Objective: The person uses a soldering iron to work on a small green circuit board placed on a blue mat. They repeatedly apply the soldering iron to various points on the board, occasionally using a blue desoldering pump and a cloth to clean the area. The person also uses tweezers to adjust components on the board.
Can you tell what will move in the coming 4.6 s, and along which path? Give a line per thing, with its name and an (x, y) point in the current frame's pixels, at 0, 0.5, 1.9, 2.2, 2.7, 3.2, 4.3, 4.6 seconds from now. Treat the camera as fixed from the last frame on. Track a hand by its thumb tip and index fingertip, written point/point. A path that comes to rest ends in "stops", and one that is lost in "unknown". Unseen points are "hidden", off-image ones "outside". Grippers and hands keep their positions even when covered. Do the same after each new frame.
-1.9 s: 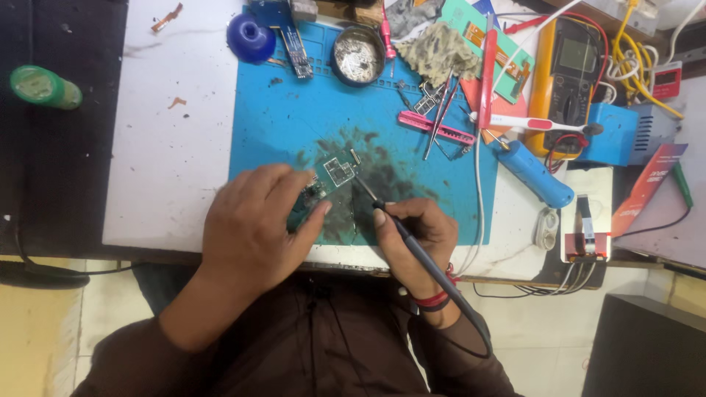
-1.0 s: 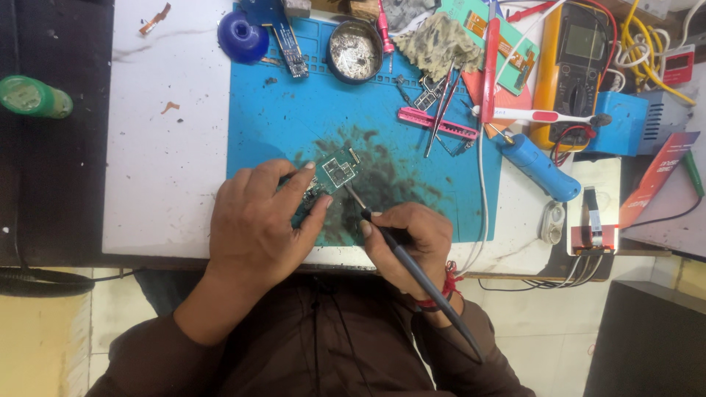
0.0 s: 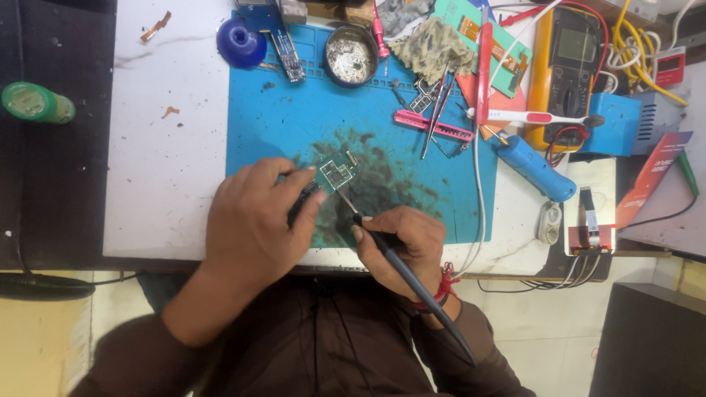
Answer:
left hand: (321, 197)/(313, 169) (301, 29)/outside (291, 65)/(323, 8) (323, 202)/(320, 166) (317, 209)/(308, 170) stops

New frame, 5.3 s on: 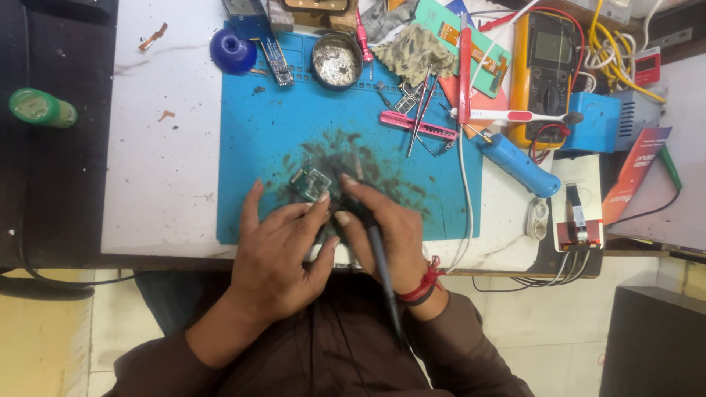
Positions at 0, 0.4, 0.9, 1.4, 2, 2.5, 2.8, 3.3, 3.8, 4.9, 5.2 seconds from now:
grey soldering iron: (378, 248) (393, 250) (389, 249) (389, 248) (388, 248) (386, 250) (384, 255) (386, 255) (390, 246) (382, 247) (379, 248)
green rectangular circuit board: (318, 192) (322, 201) (326, 192) (325, 192) (325, 191) (326, 191) (325, 191) (326, 192) (317, 157) (325, 160) (326, 159)
left hand: (334, 240)/(325, 193) (305, 209)/(301, 152) (308, 202)/(305, 154) (308, 201)/(305, 155) (308, 200)/(305, 154) (306, 201)/(305, 156) (303, 200)/(305, 155) (302, 201)/(304, 157) (320, 202)/(300, 164) (307, 196)/(308, 157) (307, 196)/(308, 157)
right hand: (343, 218)/(352, 186) (360, 223)/(360, 204) (354, 224)/(359, 215) (353, 224)/(358, 215) (353, 225)/(358, 216) (350, 227)/(358, 219) (346, 233)/(354, 225) (348, 234)/(355, 228) (360, 219)/(370, 209) (347, 220)/(355, 211) (343, 222)/(354, 214)

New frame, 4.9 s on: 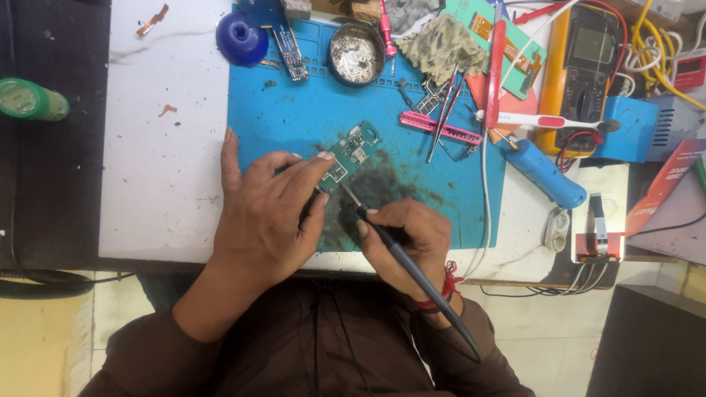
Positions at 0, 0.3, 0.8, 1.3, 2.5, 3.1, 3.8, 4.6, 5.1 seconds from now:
grey soldering iron: (402, 257) (398, 259) (418, 249) (409, 147) (426, 247) (401, 260) (400, 261) (400, 258) (394, 263)
left hand: (323, 198)/(327, 156) (323, 198)/(328, 156) (322, 200)/(327, 160) (319, 206)/(328, 163) (325, 202)/(324, 162) (325, 200)/(325, 161) (325, 201)/(325, 162) (309, 122)/(318, 70) (361, 87)/(342, 3)
right hand: (364, 226)/(374, 217) (360, 228)/(373, 221) (375, 212)/(385, 202) (359, 100)/(372, 87) (382, 215)/(392, 201) (363, 225)/(372, 218) (361, 226)/(371, 218) (361, 222)/(371, 216) (353, 224)/(363, 217)

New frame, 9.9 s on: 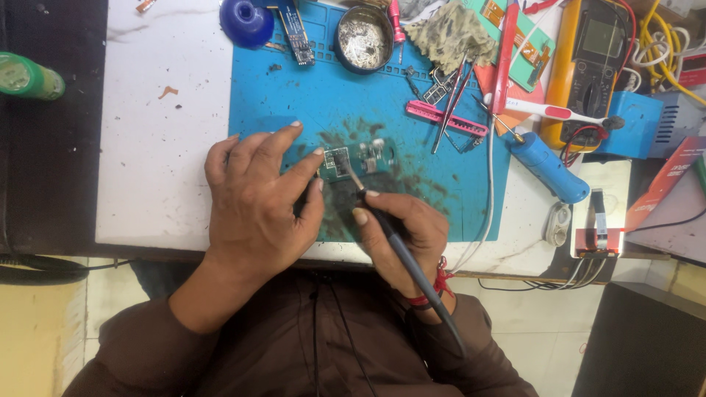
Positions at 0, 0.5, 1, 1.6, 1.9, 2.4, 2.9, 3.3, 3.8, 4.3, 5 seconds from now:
grey soldering iron: (397, 241) (395, 231) (398, 236) (392, 234) (392, 231) (393, 231) (412, 236) (417, 197) (432, 190) (420, 187) (392, 224)
green rectangular circuit board: (355, 160) (347, 178) (343, 187) (339, 186) (339, 186) (339, 185) (338, 188) (332, 189) (333, 191) (330, 187) (291, 147)
dark notched circuit board with silver frames: (439, 87) (439, 87) (439, 87) (439, 87) (439, 87) (439, 87) (439, 87) (439, 87) (430, 98) (424, 107) (363, 161)
pink utility knife: (446, 118) (446, 118) (446, 118) (446, 118) (446, 118) (446, 118) (446, 118) (439, 122) (451, 92) (449, 97) (396, 161)
left hand: (315, 186)/(317, 156) (316, 182)/(312, 160) (325, 189)/(315, 155) (327, 189)/(314, 155) (327, 189)/(316, 154) (327, 189)/(315, 154) (326, 190)/(313, 154) (345, 239)/(321, 169) (341, 242)/(320, 166) (347, 240)/(313, 157) (310, 193)/(272, 131)
right hand: (359, 211)/(371, 196) (365, 203)/(382, 177) (367, 205)/(373, 191) (362, 203)/(368, 191) (361, 202)/(366, 187) (358, 202)/(366, 186) (378, 194)/(384, 170) (399, 148)/(427, 112) (435, 145)/(460, 113) (441, 142)/(442, 114) (392, 211)/(387, 195)

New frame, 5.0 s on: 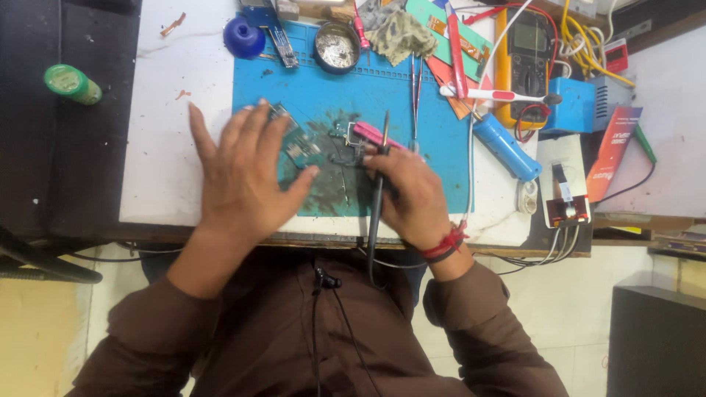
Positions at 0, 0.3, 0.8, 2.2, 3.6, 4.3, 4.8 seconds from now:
grey soldering iron: (378, 187) (368, 198) (375, 194) (403, 204) (403, 188) (386, 206) (384, 204)
green rectangular circuit board: (295, 138) (259, 87) stops
dark notched circuit board with silver frames: (352, 138) (353, 142) (347, 152) (332, 145) stops
pink utility knife: (378, 138) (369, 150) (366, 150) (368, 137) (401, 92) stops
left hand: (311, 169)/(280, 120) (298, 134)/(276, 92) (334, 171)/(334, 142) (325, 169)/(317, 116) (319, 155)/(315, 134) (318, 163)/(323, 145) (319, 165)/(325, 145)
right hand: (379, 180)/(372, 160) (363, 186)/(363, 169) (355, 178)/(370, 146) (381, 172)/(388, 163) (380, 157)/(391, 134) (355, 179)/(365, 170) (353, 177)/(362, 168)

